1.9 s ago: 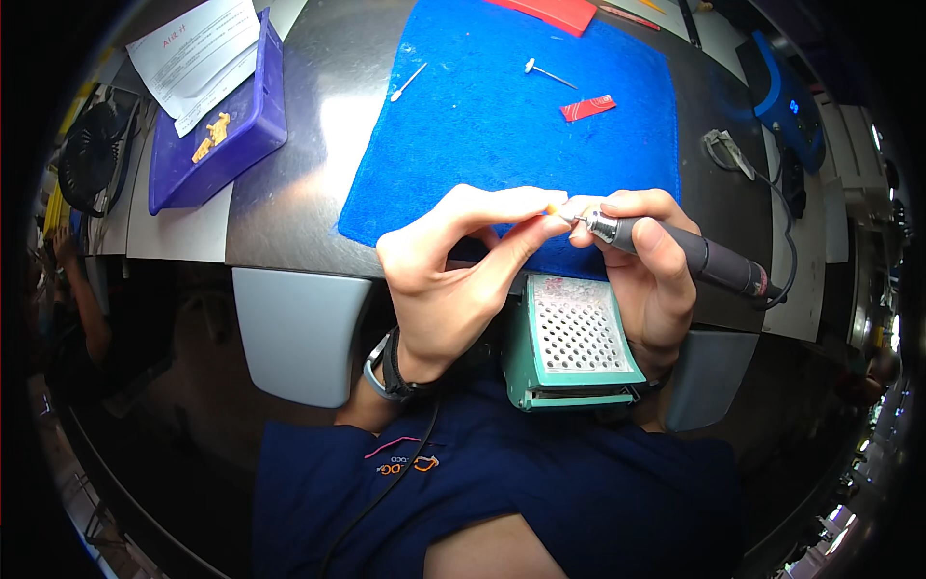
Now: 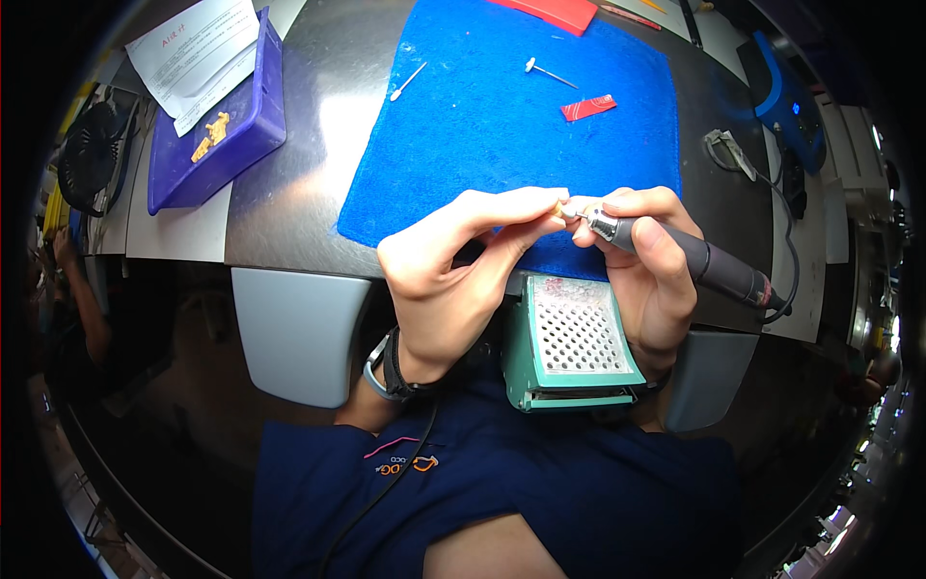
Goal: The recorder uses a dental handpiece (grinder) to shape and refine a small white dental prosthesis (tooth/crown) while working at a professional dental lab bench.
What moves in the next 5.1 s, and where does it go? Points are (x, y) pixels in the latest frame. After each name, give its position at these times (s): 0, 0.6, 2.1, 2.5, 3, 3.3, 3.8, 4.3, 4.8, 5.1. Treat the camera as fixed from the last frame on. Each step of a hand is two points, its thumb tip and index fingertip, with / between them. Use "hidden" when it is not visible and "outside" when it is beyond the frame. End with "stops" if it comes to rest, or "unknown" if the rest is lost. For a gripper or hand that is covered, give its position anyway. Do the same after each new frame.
left hand: (540, 221)/(545, 192) (542, 225)/(542, 191) (537, 225)/(531, 204) (541, 220)/(537, 187) stops

